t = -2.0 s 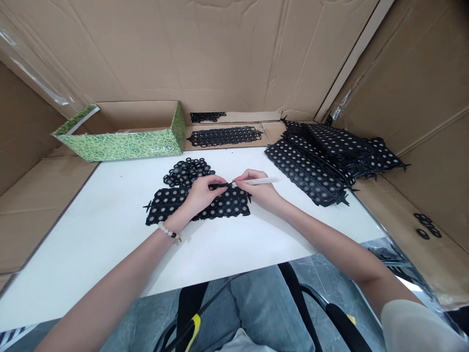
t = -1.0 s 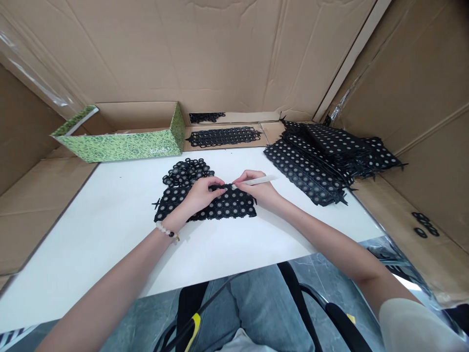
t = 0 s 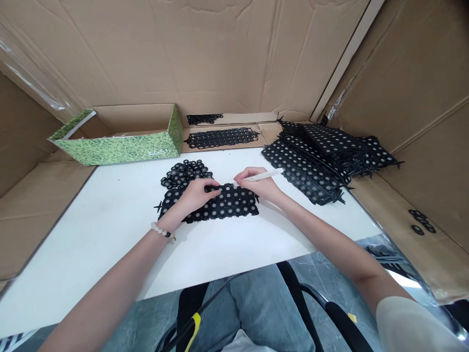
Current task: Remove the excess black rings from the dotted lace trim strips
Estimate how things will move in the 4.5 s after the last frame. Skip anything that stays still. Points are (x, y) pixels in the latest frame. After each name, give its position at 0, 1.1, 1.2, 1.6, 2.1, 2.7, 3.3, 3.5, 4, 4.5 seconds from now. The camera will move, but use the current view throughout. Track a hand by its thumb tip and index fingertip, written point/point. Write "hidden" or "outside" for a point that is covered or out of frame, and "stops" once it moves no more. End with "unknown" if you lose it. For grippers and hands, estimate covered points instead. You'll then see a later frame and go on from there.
black dotted lace strip: (210, 205) (219, 204) (219, 207) (219, 208) (219, 209) (224, 205) (223, 206) (228, 207) (225, 210) (225, 211)
white pen-shaped tool: (261, 176) (256, 178) (251, 183) (250, 187) (248, 186) (250, 182) (246, 187) (253, 180) (243, 185) (244, 188)
left hand: (221, 192)/(221, 189) (225, 192)/(224, 190) (226, 193)/(226, 191) (225, 191)/(221, 181) (224, 192)/(222, 183) (223, 191)/(223, 189) (222, 190)/(220, 178) (220, 194)/(219, 194) (217, 197)/(219, 184) (218, 196)/(217, 186)
right hand: (237, 182)/(238, 185) (234, 184)/(236, 185) (232, 186)/(234, 187) (231, 188)/(233, 189) (232, 187)/(233, 190) (230, 187)/(232, 188) (228, 188)/(230, 190) (236, 187)/(239, 188) (224, 191)/(227, 193) (224, 192)/(226, 194)

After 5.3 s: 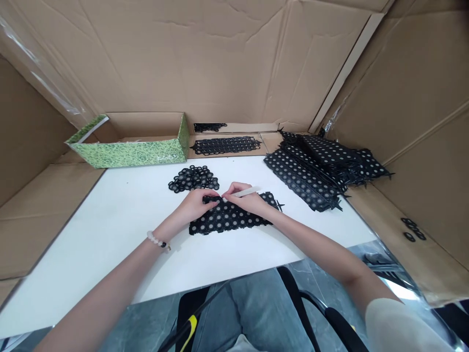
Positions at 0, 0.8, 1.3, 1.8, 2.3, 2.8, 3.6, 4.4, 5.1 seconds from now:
white pen-shaped tool: (243, 193) (243, 193) (239, 196) (239, 198) (237, 202) (244, 190) (237, 198) (231, 196) (228, 200)
left hand: (218, 202)/(220, 199) (216, 205)/(214, 196) (215, 203)/(215, 193) (217, 202)/(213, 192) (219, 202)/(214, 194) (216, 202)/(214, 199) (219, 204)/(217, 195) (209, 205)/(210, 200) (210, 203)/(207, 190)
right hand: (224, 198)/(228, 200) (225, 197)/(228, 199) (220, 197)/(224, 199) (221, 196)/(223, 200) (221, 198)/(223, 201) (228, 193)/(232, 195) (220, 197)/(222, 200) (212, 198)/(215, 200) (211, 199)/(214, 202)

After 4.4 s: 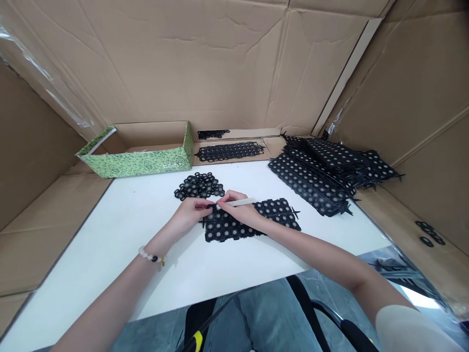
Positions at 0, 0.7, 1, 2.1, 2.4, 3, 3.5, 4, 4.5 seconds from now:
left hand: (217, 212)/(218, 207) (217, 210)/(214, 197) (215, 216)/(211, 207) (216, 214)/(203, 218) (217, 214)/(206, 218) (220, 215)/(212, 218) stops

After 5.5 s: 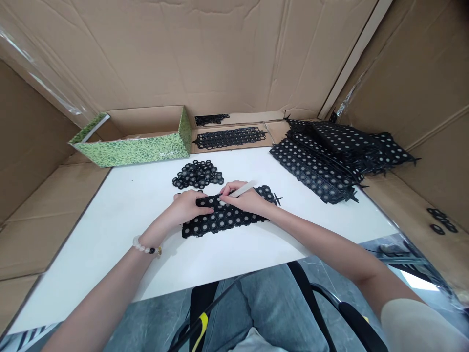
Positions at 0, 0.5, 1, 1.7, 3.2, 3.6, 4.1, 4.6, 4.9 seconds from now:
black dotted lace strip: (228, 213) (228, 214) (222, 212) (222, 213) (215, 215) (212, 216) (211, 217) stops
left hand: (216, 209)/(205, 210) (216, 208)/(202, 210) (211, 208)/(202, 210) (219, 207)/(211, 210) (217, 207)/(217, 188) (212, 210)/(214, 199) (219, 205)/(219, 193) (216, 206)/(215, 197) (220, 205)/(218, 199)

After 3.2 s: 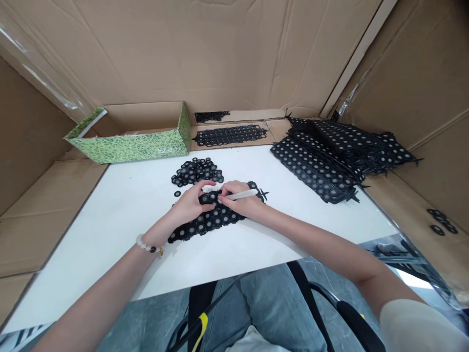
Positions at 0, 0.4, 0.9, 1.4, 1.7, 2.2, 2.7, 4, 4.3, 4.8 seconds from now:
black dotted lace strip: (214, 214) (211, 215) (210, 216) (207, 216) (207, 217) (205, 216) (202, 217) (202, 215) stops
white pen-shaped tool: (240, 195) (242, 188) (242, 190) (243, 187) (242, 189) (243, 186) (241, 191) (243, 188) (242, 192) (247, 182)
left hand: (216, 206)/(216, 186) (211, 208)/(213, 198) (218, 204)/(218, 191) (215, 205)/(214, 196) (219, 204)/(217, 198) (217, 204)/(216, 192) (217, 206)/(218, 193) (219, 201)/(218, 197) (217, 197)/(217, 185) (213, 197)/(211, 190)
right hand: (219, 198)/(223, 200) (223, 197)/(227, 200) (220, 196)/(227, 199) (224, 194)/(230, 197) (222, 195)/(229, 198) (221, 194)/(227, 197) (218, 198)/(223, 200) (222, 195)/(229, 198) (221, 192)/(226, 196) (226, 185)/(232, 190)

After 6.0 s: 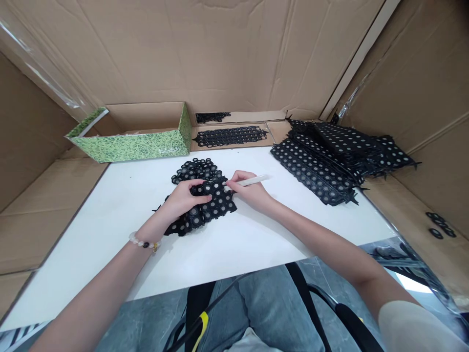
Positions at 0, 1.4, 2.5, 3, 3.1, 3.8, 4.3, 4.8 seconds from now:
black dotted lace strip: (196, 210) (196, 215) (198, 215) (197, 216) (198, 216) (195, 212) (194, 207) (186, 200)
white pen-shaped tool: (249, 182) (248, 183) (249, 183) (246, 190) (245, 196) (248, 181) (252, 176) (253, 182)
left hand: (214, 196)/(209, 183) (217, 198)/(213, 193) (220, 195)/(216, 199) (219, 196)/(216, 199) (219, 195)/(217, 198) (214, 188)/(212, 189) (253, 240)/(258, 225) (209, 188)/(209, 189)
right hand: (225, 183)/(232, 189) (223, 185)/(230, 190) (223, 184)/(231, 189) (223, 189)/(228, 193) (222, 190)/(226, 194) (224, 186)/(232, 190) (232, 172)/(239, 179) (225, 180)/(233, 188)

